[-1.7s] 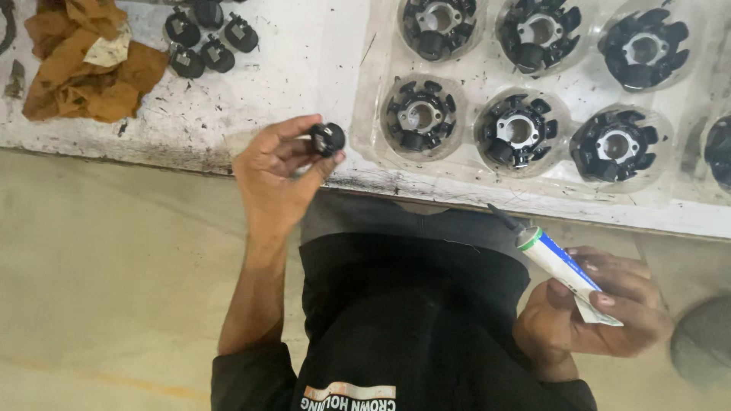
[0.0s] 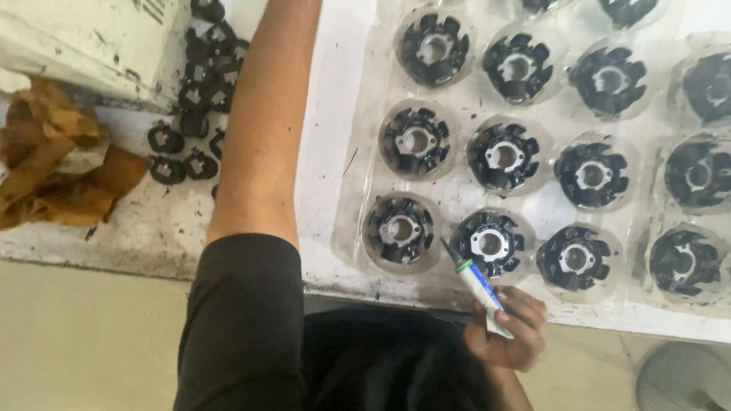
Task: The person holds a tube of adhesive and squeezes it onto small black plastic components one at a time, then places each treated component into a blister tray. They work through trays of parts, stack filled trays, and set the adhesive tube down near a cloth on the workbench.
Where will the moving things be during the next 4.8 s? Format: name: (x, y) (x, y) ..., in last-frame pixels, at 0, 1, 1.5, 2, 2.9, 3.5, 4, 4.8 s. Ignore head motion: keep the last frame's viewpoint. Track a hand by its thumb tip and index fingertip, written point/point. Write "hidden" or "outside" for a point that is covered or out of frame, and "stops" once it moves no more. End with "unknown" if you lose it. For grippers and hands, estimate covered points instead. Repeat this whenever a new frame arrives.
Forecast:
white and blue adhesive tube: (481, 288) (484, 294) (505, 350) (504, 370) (497, 362) (491, 361) (493, 371) (493, 383)
small black plastic component: hidden hidden (380, 258) (406, 307) (405, 307) (389, 307) (399, 318) (417, 336)
right hand: (481, 297)/(507, 315) (480, 298)/(505, 319) (508, 364)/(545, 380) (504, 386)/(543, 401) (503, 380)/(538, 390) (499, 375)/(533, 384) (497, 387)/(532, 398) (496, 399)/(536, 409)

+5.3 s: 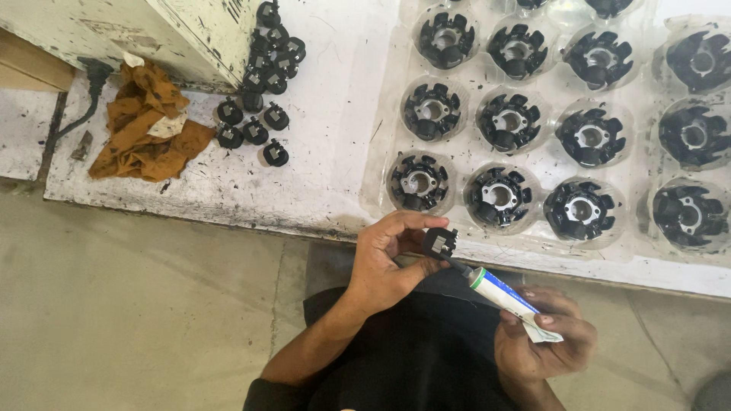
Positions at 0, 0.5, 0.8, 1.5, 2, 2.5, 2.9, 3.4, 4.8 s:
white and blue adhesive tube: (506, 297) (504, 297) (506, 299) (507, 307) (503, 309) (502, 305) (501, 302) (502, 301) (518, 326)
right hand: (511, 309)/(547, 317) (510, 309)/(545, 316) (508, 311)/(546, 320) (509, 320)/(548, 326) (508, 321)/(544, 328) (507, 316)/(541, 320) (507, 313)/(539, 319) (506, 312)/(539, 318) (528, 328)/(566, 348)

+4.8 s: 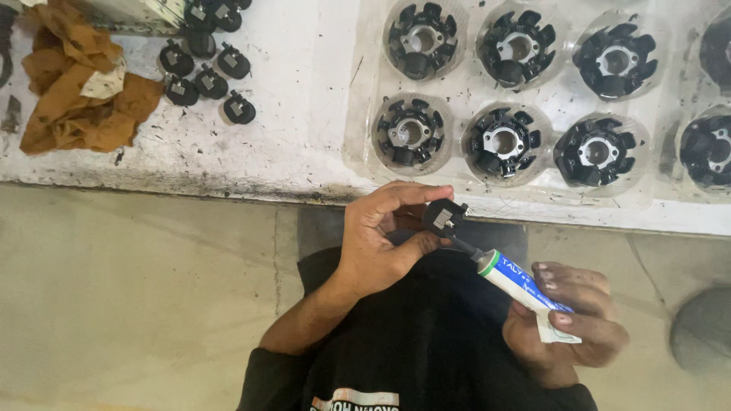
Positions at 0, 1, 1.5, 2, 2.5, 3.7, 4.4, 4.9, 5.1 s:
white and blue adhesive tube: (521, 288) (513, 283) (512, 281) (529, 288) (520, 276) (527, 266) (517, 256) (550, 187) (544, 180)
small black plastic component: (443, 217) (440, 214) (437, 211) (451, 224) (452, 224) (270, 100) (258, 85) stops
left hand: (438, 236)/(446, 195) (445, 238)/(446, 189) (442, 234)/(441, 187) (445, 243)/(455, 203) (441, 241)/(453, 207) (282, 116)/(258, 86) (294, 96)/(263, 62) (393, 177)/(361, 127) (404, 182)/(374, 130)
right hand: (532, 290)/(573, 309) (494, 304)/(541, 313) (493, 304)/(543, 312) (530, 292)/(575, 318) (501, 291)/(554, 304) (530, 277)/(577, 295) (521, 266)/(566, 280) (550, 195)/(586, 211) (544, 191)/(576, 204)

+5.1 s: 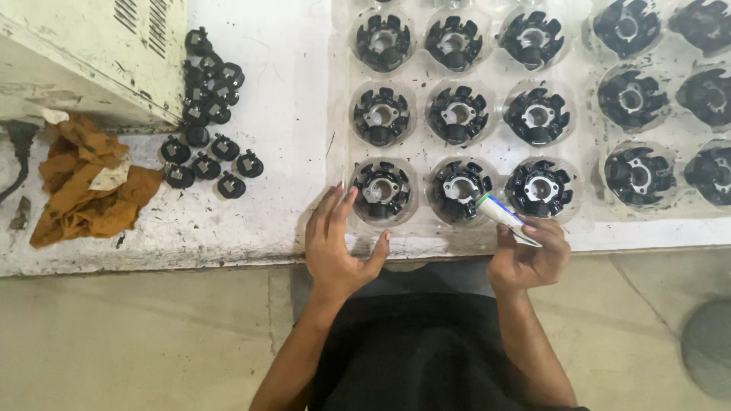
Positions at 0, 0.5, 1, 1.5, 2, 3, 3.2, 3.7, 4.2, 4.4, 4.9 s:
left hand: (383, 231)/(351, 190) (380, 235)/(359, 195) (381, 233)/(350, 192) (375, 234)/(358, 198) (364, 234)/(358, 201) (357, 231)/(340, 201) (362, 229)/(343, 194) (361, 228)/(337, 194) (365, 229)/(336, 192) stops

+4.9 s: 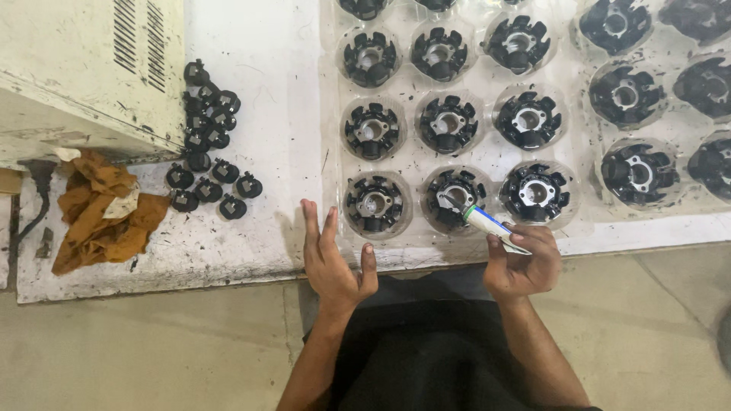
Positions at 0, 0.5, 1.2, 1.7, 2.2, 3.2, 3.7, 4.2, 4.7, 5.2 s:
white and blue adhesive tube: (491, 225) (492, 226) (491, 226) (489, 226) (491, 226) (492, 221) (488, 226) (501, 210) (431, 77) (214, 75)
left hand: (366, 242)/(329, 208) (367, 242)/(328, 208) (368, 241)/(328, 204) (368, 242)/(329, 206) (370, 242)/(335, 205) (354, 241)/(329, 222) (356, 242)/(334, 226) (356, 246)/(342, 231) (295, 237)/(281, 212) (169, 310)/(144, 304)
right hand: (492, 231)/(520, 238) (493, 232)/(520, 237) (492, 232)/(519, 238) (489, 232)/(519, 238) (490, 232)/(518, 238) (496, 227)/(520, 234) (488, 232)/(514, 236) (512, 218)/(542, 210) (445, 92)/(471, 61) (227, 78)/(232, 41)

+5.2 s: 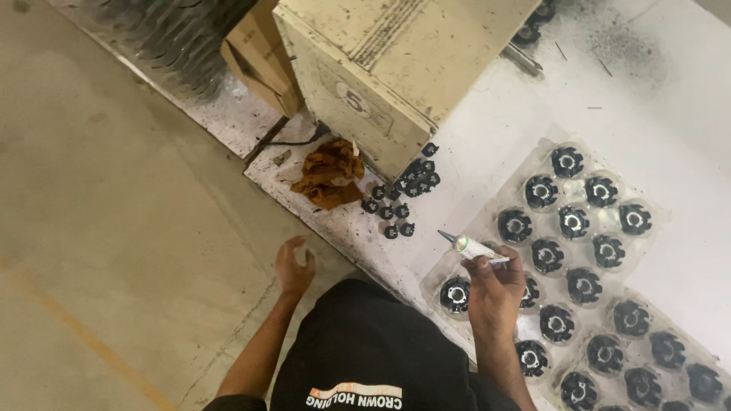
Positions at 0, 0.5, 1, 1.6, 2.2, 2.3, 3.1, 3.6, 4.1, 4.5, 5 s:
white and blue adhesive tube: (477, 251) (347, 224) (136, 162) (31, 67) outside outside outside outside outside outside outside
left hand: (308, 252)/(301, 239) (254, 318)/(241, 316) (135, 267)/(127, 267) (107, 127)/(104, 119) (71, 34)/(79, 28) (60, 18)/(71, 14) outside outside outside outside outside
right hand: (483, 261)/(495, 250) (357, 227)/(363, 213) (144, 159)/(147, 146) (36, 63)/(44, 52) outside outside outside outside outside outside outside

